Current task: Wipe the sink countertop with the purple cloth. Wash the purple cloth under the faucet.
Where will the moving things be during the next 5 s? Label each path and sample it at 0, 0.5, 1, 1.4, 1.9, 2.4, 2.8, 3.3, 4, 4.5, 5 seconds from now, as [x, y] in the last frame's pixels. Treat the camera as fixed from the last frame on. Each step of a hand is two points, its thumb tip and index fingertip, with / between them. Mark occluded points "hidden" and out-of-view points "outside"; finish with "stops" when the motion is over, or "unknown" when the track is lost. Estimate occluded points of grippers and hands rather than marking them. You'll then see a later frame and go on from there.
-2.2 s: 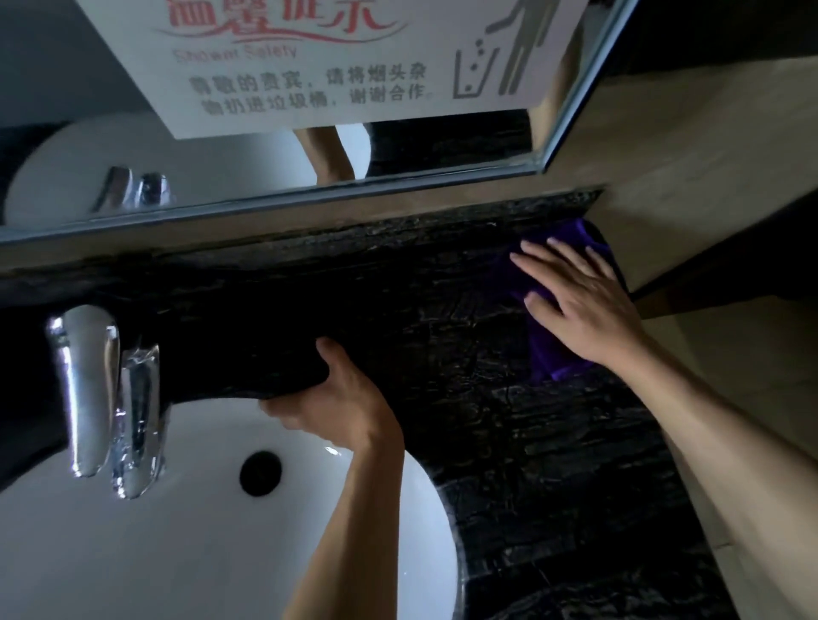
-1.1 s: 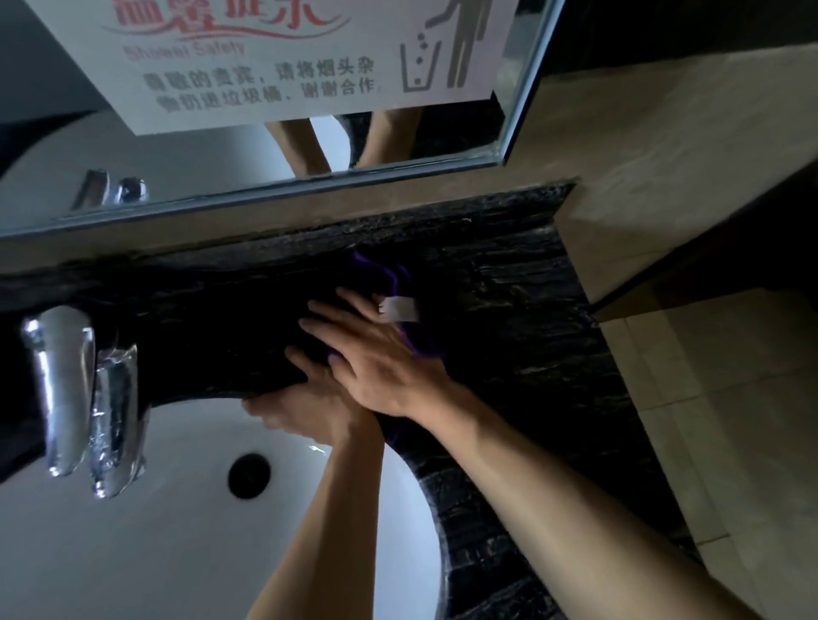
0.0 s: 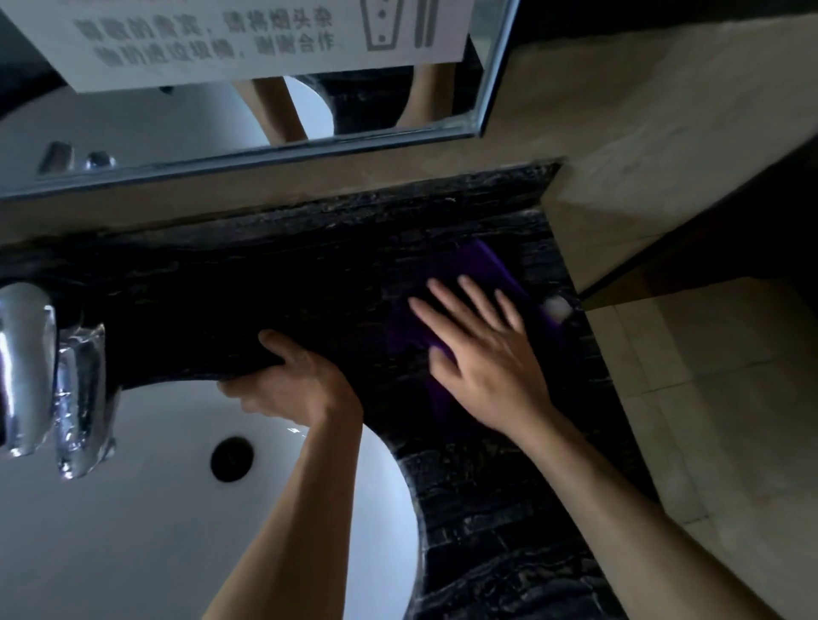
purple cloth: [479, 326] [521, 279] [550, 511] [524, 279] [494, 522] outside [500, 542] [489, 512] [486, 507] [482, 513] [495, 509]
chrome faucet lever handle: [26, 364] [26, 364] [26, 364] [26, 364] [26, 364] [26, 364] [26, 364] [26, 364] [43, 357] [15, 339] [26, 341]
left hand: [261, 334]/[237, 370] [274, 323]/[244, 367] [274, 320]/[242, 366] [273, 324]/[243, 367] [272, 324]/[236, 369] outside/[374, 541] outside/[382, 579] [102, 523]/[129, 527] [21, 414]/[60, 457] outside [183, 414]/[182, 414]
right hand: [436, 352]/[418, 302] [485, 280]/[490, 234] [494, 578]/[472, 481] [480, 282]/[483, 238] [430, 554]/[418, 476] outside/[467, 586] [432, 543]/[443, 468] [425, 515]/[441, 440] [427, 515]/[444, 440] [424, 518]/[441, 442] [422, 523]/[461, 470]

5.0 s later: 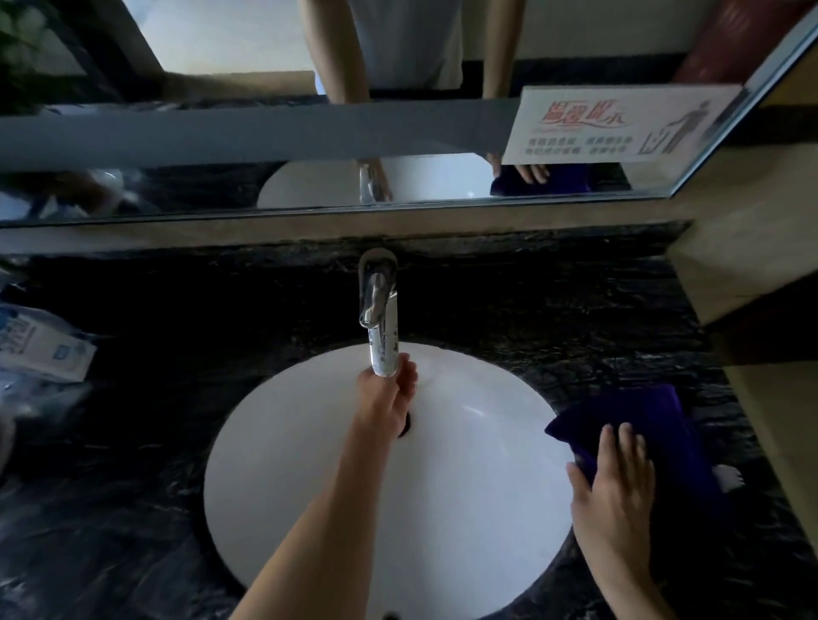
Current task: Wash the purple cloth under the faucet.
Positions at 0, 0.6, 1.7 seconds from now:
purple cloth: [639, 467] [419, 423] [405, 399]
left hand: [405, 364]/[409, 362] [372, 404]/[405, 419] [366, 413]/[359, 379]
right hand: [570, 477]/[608, 436] [426, 397]/[415, 391] [450, 392]/[441, 374]

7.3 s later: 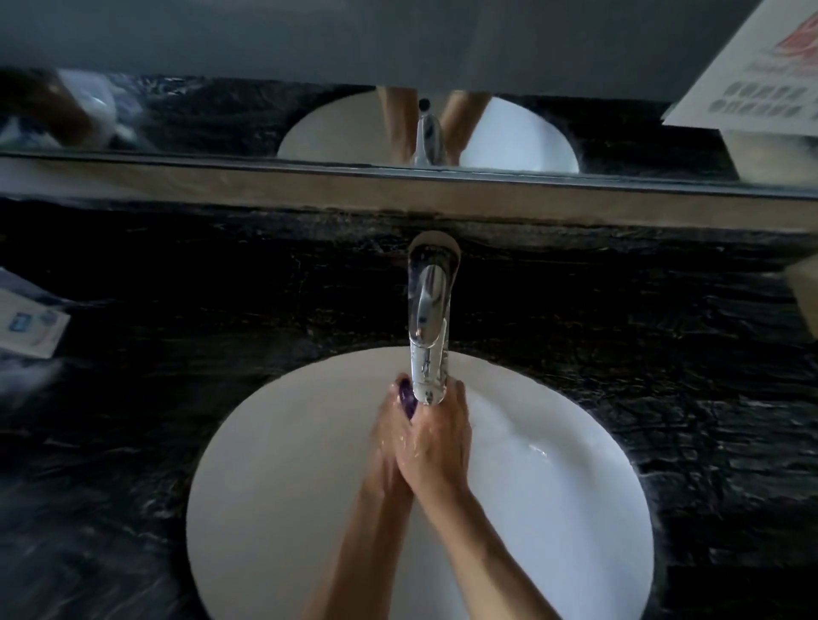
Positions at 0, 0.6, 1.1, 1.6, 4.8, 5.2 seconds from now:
purple cloth: hidden hidden [417, 431] [461, 426] [376, 420] [379, 424]

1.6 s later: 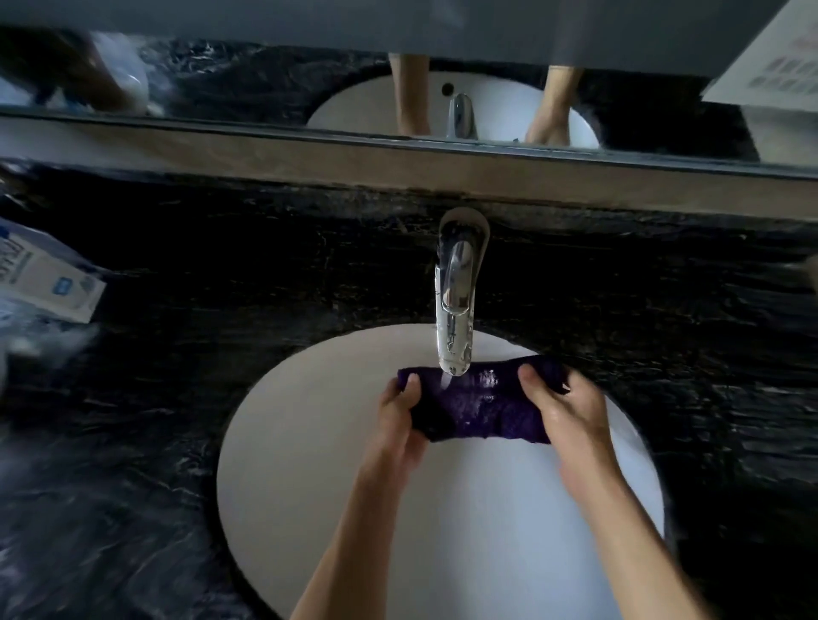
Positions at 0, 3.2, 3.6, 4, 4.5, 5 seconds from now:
purple cloth: [479, 403] [397, 393] [401, 397] [464, 390] [443, 396] [436, 391]
left hand: [420, 379]/[431, 379] [383, 363]/[381, 359] [367, 367]/[376, 356] [425, 385]/[429, 382] [398, 373]/[405, 366] [416, 353]/[438, 380]
right hand: [521, 368]/[520, 367] [436, 397]/[439, 375] [440, 387]/[429, 381] [497, 378]/[491, 364] [491, 384]/[481, 375] [451, 367]/[445, 351]

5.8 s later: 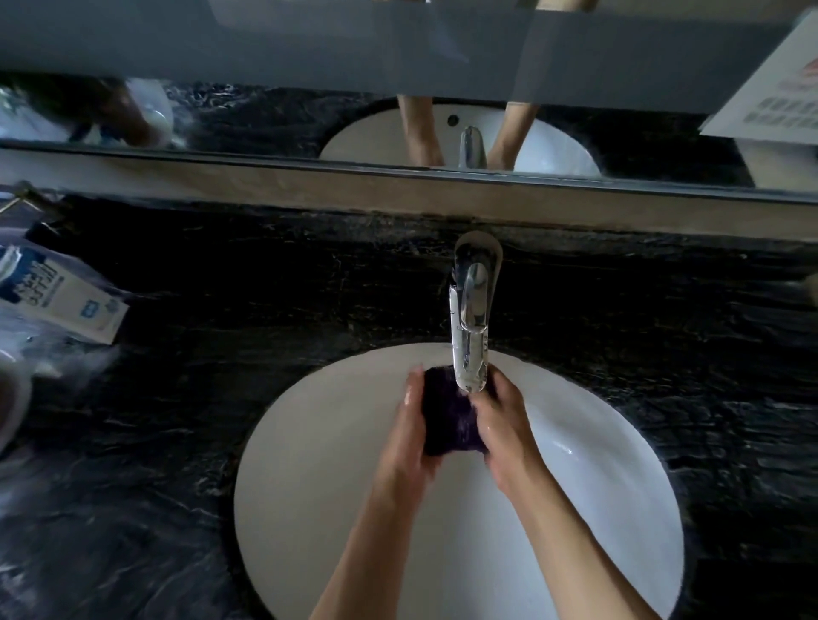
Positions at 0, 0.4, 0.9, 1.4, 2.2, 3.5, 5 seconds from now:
purple cloth: [451, 412] [460, 415] [455, 412] [451, 420] [459, 465] [475, 485] [469, 493]
chrome faucet lever handle: [477, 284] [477, 284] [477, 284] [473, 294] stops
left hand: [424, 369]/[464, 378] [429, 372]/[466, 374] [430, 383]/[465, 373] [437, 380]/[457, 393] [450, 439]/[466, 434] [515, 522]/[504, 510] [495, 527]/[475, 501]
right hand: [461, 372]/[451, 365] [479, 390]/[462, 375] [525, 310]/[508, 332] [459, 334]/[464, 371] [449, 466]/[479, 393] [474, 464]/[468, 464] [468, 457]/[447, 462]

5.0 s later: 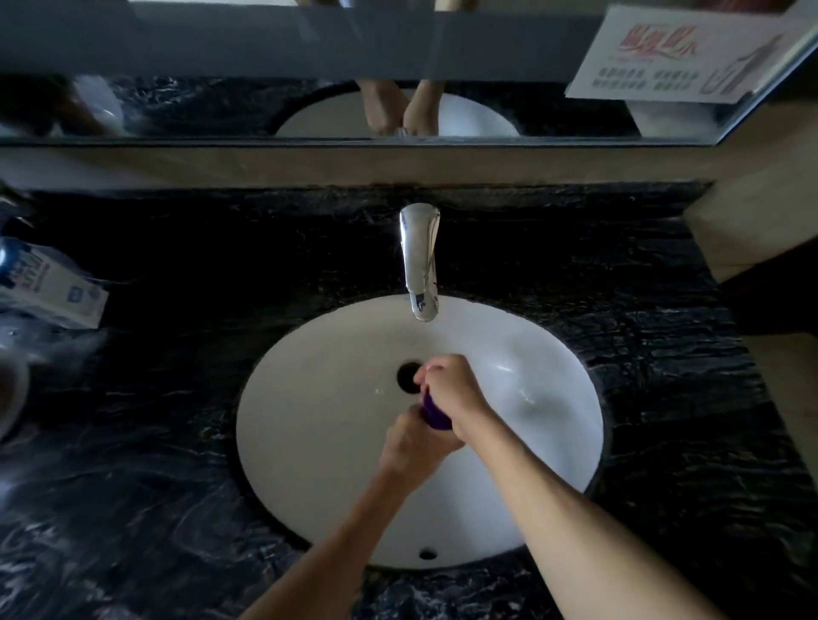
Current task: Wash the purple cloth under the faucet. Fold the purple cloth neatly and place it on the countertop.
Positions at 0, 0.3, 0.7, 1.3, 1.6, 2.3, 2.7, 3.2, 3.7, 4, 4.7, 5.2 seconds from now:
purple cloth: [436, 409] [429, 399] [435, 408] [699, 429] [776, 437] [716, 490] [733, 487] [767, 459] [715, 382] [678, 322] [670, 312] [707, 343]
left hand: [459, 431]/[442, 418] [422, 385]/[421, 394] [401, 391]/[430, 392] [730, 438]/[667, 424] [754, 470]/[710, 417] [668, 475]/[650, 462] [683, 500]/[695, 435] [767, 458]/[684, 402] [627, 356]/[632, 362] [611, 285]/[599, 277] [638, 343]/[620, 332] [655, 408]/[663, 408]
right hand: [432, 380]/[415, 386] [452, 368]/[435, 345] [490, 376]/[459, 394] [741, 411]/[728, 410] outside [790, 500]/[775, 463] [720, 431]/[695, 400] [776, 373]/[794, 375] [755, 315]/[771, 316] [721, 270]/[730, 265] [719, 351]/[743, 357] [780, 404]/[811, 411]

